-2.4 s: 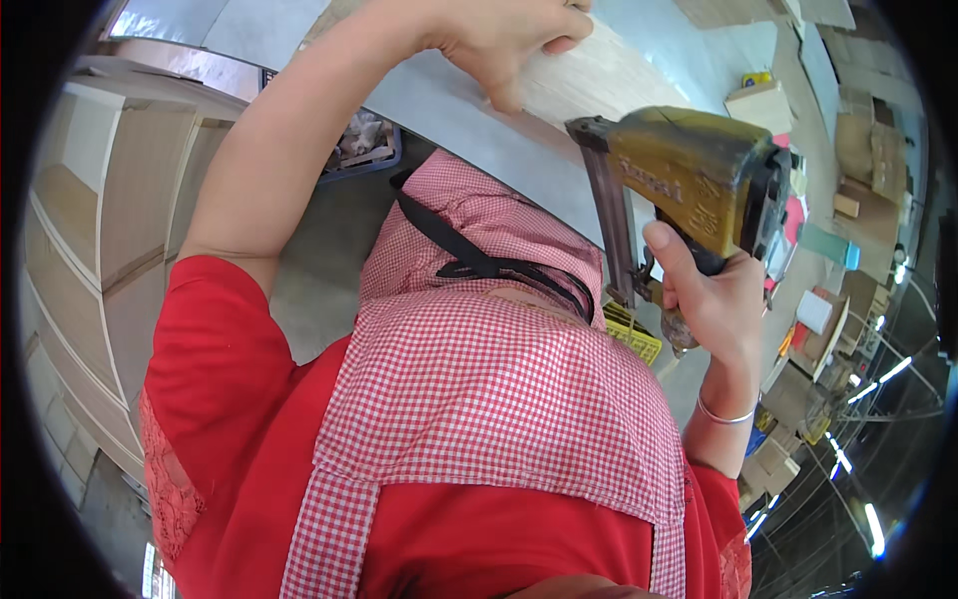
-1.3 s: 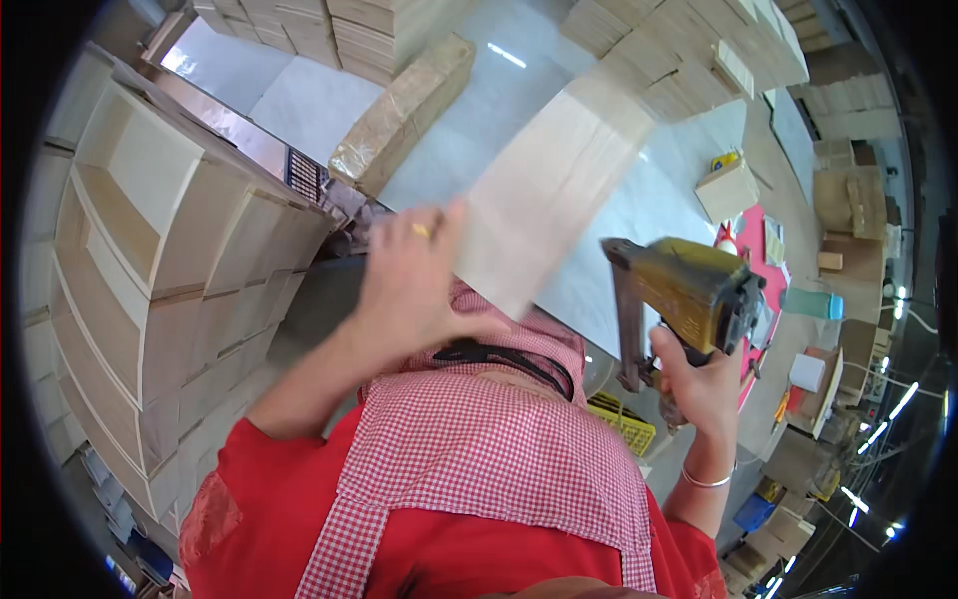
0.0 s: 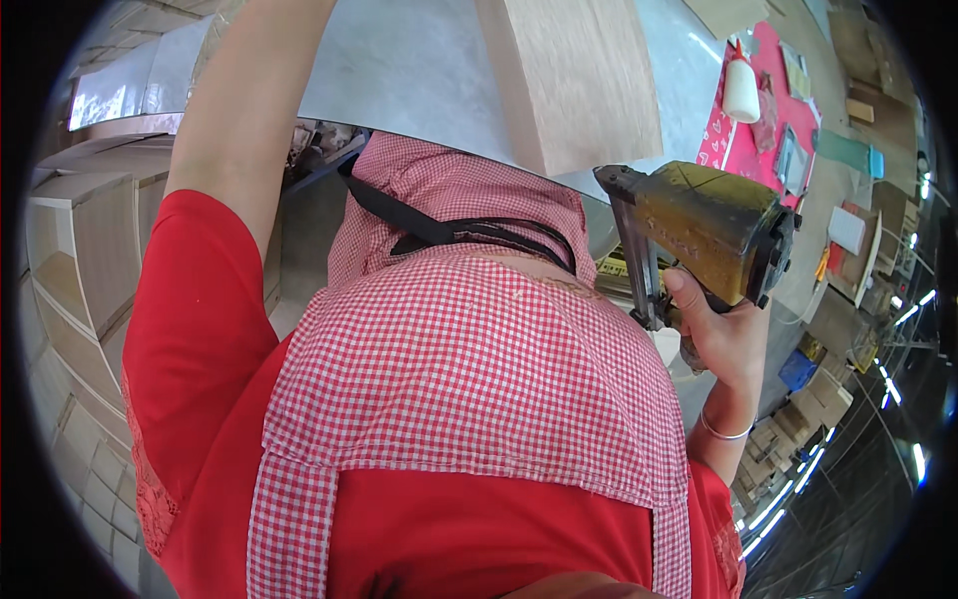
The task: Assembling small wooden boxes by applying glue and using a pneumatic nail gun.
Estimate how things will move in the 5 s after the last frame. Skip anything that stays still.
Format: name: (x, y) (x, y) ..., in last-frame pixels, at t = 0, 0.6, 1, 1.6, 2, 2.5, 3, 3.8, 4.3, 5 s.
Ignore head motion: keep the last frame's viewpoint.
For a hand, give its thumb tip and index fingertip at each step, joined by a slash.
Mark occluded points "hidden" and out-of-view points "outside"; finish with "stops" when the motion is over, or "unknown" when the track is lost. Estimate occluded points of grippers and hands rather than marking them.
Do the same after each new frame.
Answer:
yellow pneumatic nail gun: (704, 232) (725, 232) (722, 226) (752, 224) (797, 233) (785, 243) (774, 237) (759, 224) (731, 215) (678, 191)
long open wooden box: (572, 67) (574, 75) (574, 75) (574, 55) (601, 77) (609, 83) (615, 88) (619, 89) (605, 78) (590, 60)
left hand: outside outside outside outside (512, 106)/(502, 48) unknown
right hand: (669, 272)/(690, 239) (685, 270)/(699, 249) (683, 265)/(696, 245) (722, 247)/(730, 242) (767, 250)/(765, 264) (753, 263)/(754, 273) (744, 255)/(744, 262) (720, 251)/(728, 248) (682, 249)/(693, 230) (617, 244)/(639, 216)

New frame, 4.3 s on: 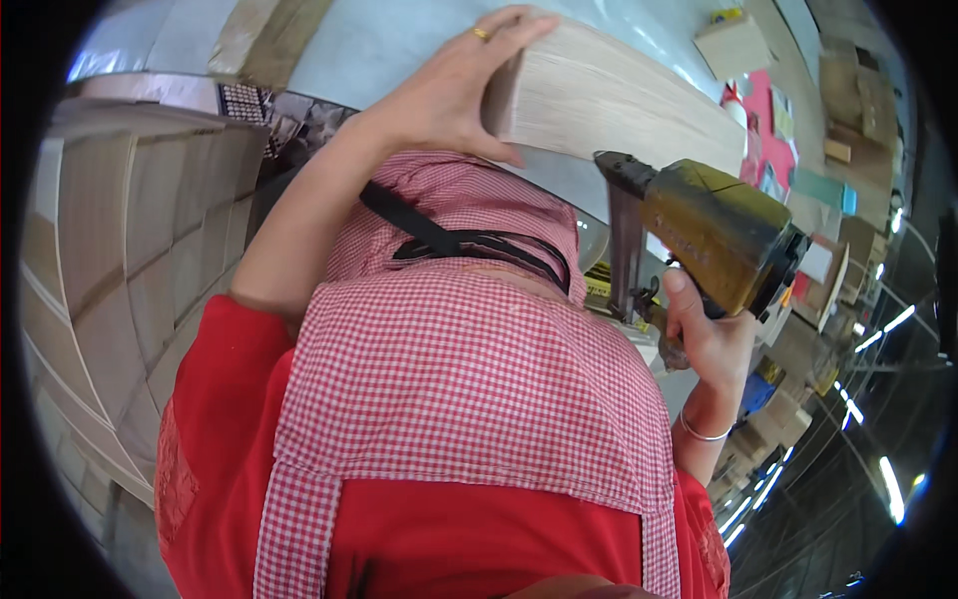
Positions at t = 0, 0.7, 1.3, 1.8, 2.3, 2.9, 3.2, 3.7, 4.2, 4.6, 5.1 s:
yellow pneumatic nail gun: (716, 240) (668, 215) (672, 114) (647, 84) (739, 116) (744, 213) (731, 211) hidden hidden hidden hidden
long open wooden box: (617, 105) (605, 86) (582, 72) (572, 71) (587, 87) (509, 31) (498, 21) outside (113, 533) (141, 495) (125, 442)
left hand: (511, 144)/(552, 30) (525, 143)/(562, 26) (530, 152)/outside (532, 153)/outside (526, 146)/outside (348, 90)/(456, 147) (380, 134)/(395, 164) (418, 65)/(418, 9) unknown
right hand: (670, 267)/(680, 250) (618, 259)/(636, 235) (641, 176)/(660, 161) (628, 151)/(650, 137) (715, 158)/(724, 162) (728, 240)/(756, 233) (710, 227)/(738, 224) (704, 164)/(725, 156) (634, 77)/(656, 57) (606, 42)/(624, 14) (617, 62)/(635, 32)

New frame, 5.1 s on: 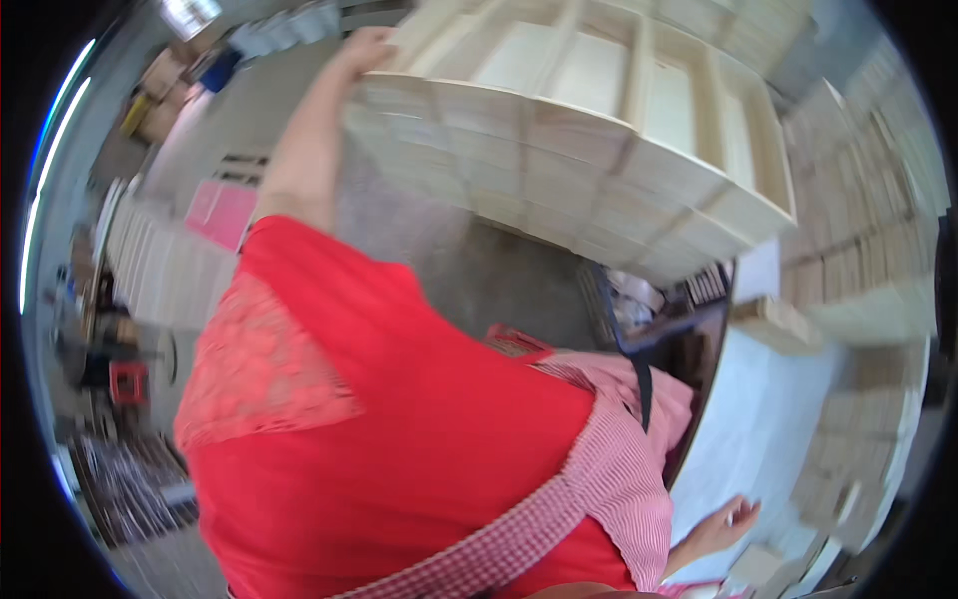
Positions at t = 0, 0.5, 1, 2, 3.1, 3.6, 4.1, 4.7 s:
long thin wooden plank: hidden hidden hidden hidden (747, 367) (762, 391) (767, 414) (764, 417)
small square wooden end piece: hidden (764, 552) (747, 552) (726, 593) (707, 527) (723, 503) (728, 491) (725, 494)
left hand: (394, 51)/(397, 38) (504, 10)/(509, 3) (769, 350)/(760, 339) unknown
right hand: (743, 495)/(760, 496) (739, 538)/(737, 566) (753, 529)/(741, 571) (725, 567)/outside (679, 512)/(720, 529) (689, 493)/(733, 506) (694, 480)/(739, 489) (693, 480)/(738, 487)

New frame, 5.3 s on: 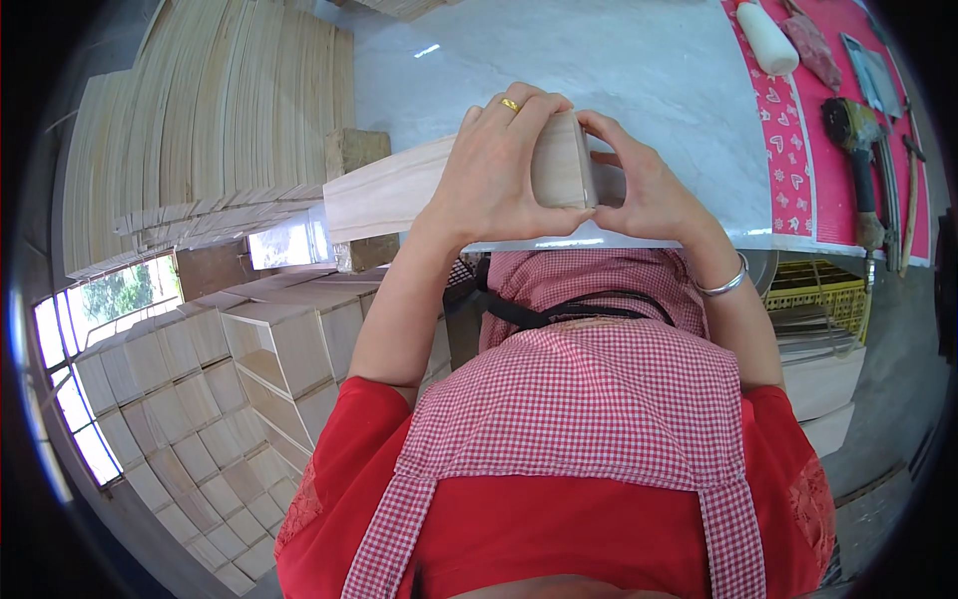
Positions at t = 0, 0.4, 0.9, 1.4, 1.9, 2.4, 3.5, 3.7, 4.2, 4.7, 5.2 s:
yellow pneumatic nail gun: (853, 136) (853, 136) (853, 136) (853, 136) (853, 136) (853, 136) (853, 136) (856, 131) (854, 103) (693, 163) (634, 177)
long thin wooden plank: (449, 177) (450, 177) (451, 178) (450, 182) (451, 181) hidden (445, 186) (456, 183) (460, 156) (467, 150) (469, 150)
small square wooden end piece: (587, 160) (587, 160) (585, 164) (580, 155) (580, 157) (581, 155) (576, 163) (583, 173) (598, 199) stops

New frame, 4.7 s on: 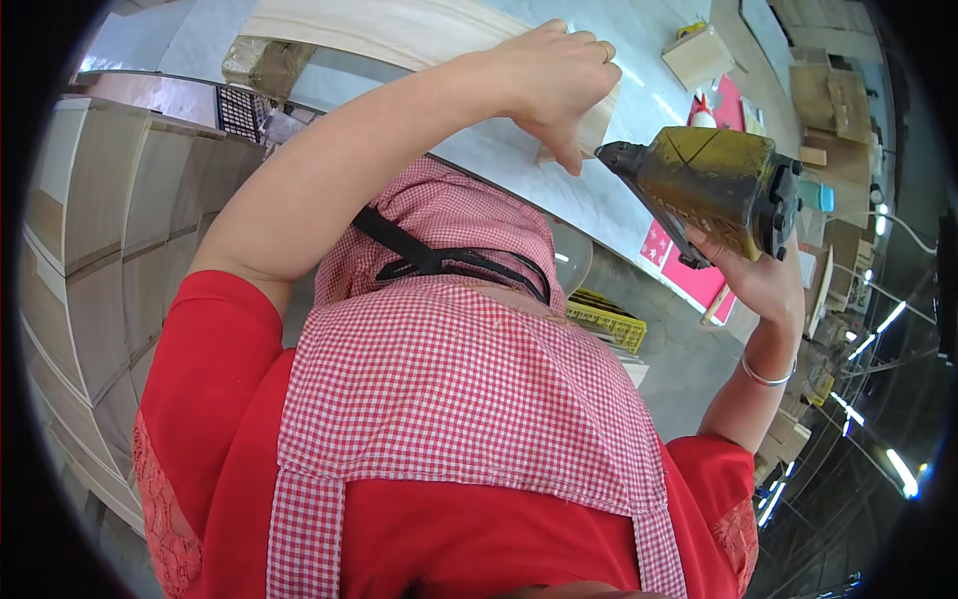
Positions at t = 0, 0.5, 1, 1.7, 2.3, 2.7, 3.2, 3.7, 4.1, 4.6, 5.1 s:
yellow pneumatic nail gun: (716, 187) (712, 172) (731, 115) (726, 84) (721, 219) (734, 226) stops
long thin wooden plank: (437, 37) (439, 39) (434, 48) (430, 53) outside (519, 75) (482, 97) (471, 88) (514, 80) (534, 83) (531, 83)
small square wooden end piece: (698, 60) (698, 60) (698, 60) (698, 60) (698, 60) (698, 60) (707, 68) (662, 188) (623, 164) (610, 152) (609, 155)
left hand: (561, 154)/(596, 83) (564, 156)/(597, 86) (569, 159)/(581, 79) (570, 161)/(575, 83) outside (471, 41)/(467, 48) (431, 129)/(434, 132) (570, 182)/(607, 122) (589, 186)/(640, 119) stops
right hand: (695, 237)/(706, 191) (686, 229)/(703, 191) (709, 171)/(718, 136) (708, 149)/(721, 119) (698, 250)/(725, 232) (699, 170)/(731, 173) (667, 59)/(717, 96) (617, 206)/(670, 165) (585, 195)/(628, 133) (575, 186)/(615, 119) (575, 188)/(613, 121)

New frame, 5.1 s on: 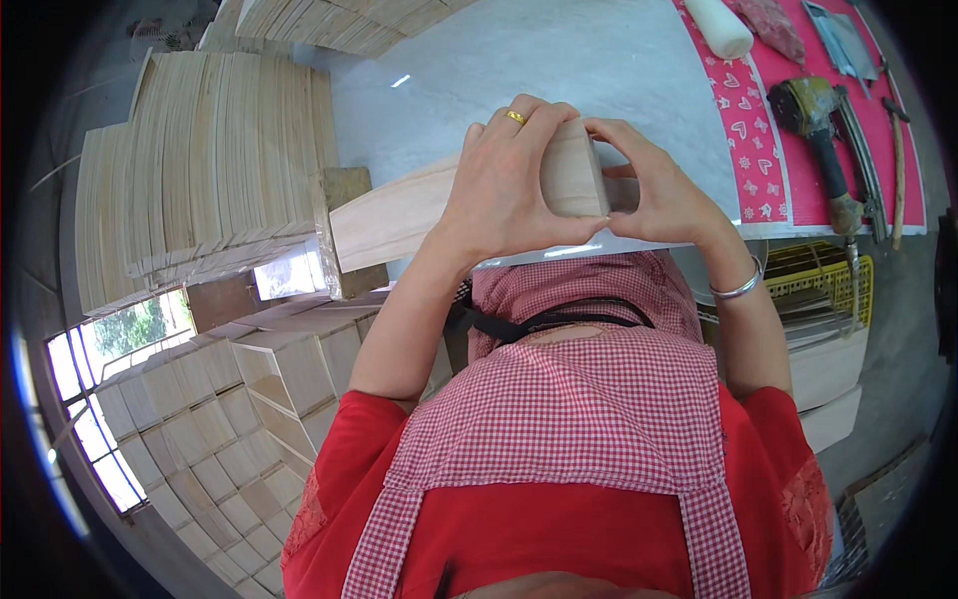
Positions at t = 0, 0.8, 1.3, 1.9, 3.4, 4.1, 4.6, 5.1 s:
yellow pneumatic nail gun: (808, 118) (808, 118) (808, 118) (808, 118) (808, 118) (810, 109) (786, 117) (706, 184)
long thin wooden plank: (464, 195) (459, 196) (463, 192) (460, 195) (460, 190) (471, 184) (476, 165) (474, 159)
small square wooden end piece: hidden hidden hidden hidden hidden (368, 268) (380, 254) (381, 252)
small square wooden end piece: (599, 168) (600, 178) (595, 175) (596, 175) (594, 178) (589, 200) (586, 216) (582, 220)
left hand: (588, 218)/(573, 117) (587, 221)/(567, 118) (585, 225)/(568, 119) (583, 227)/(567, 121) (585, 216)/(566, 117) (605, 197)/(579, 105) (611, 192)/(585, 100) (617, 190)/(587, 105)
right hand: (607, 216)/(586, 126) (602, 232)/(591, 145) (576, 126)/(572, 150) (575, 133)/(564, 138) (575, 225)/(590, 140) (819, 153)/(841, 126) (806, 172)/(813, 134) (753, 235)/(737, 167)

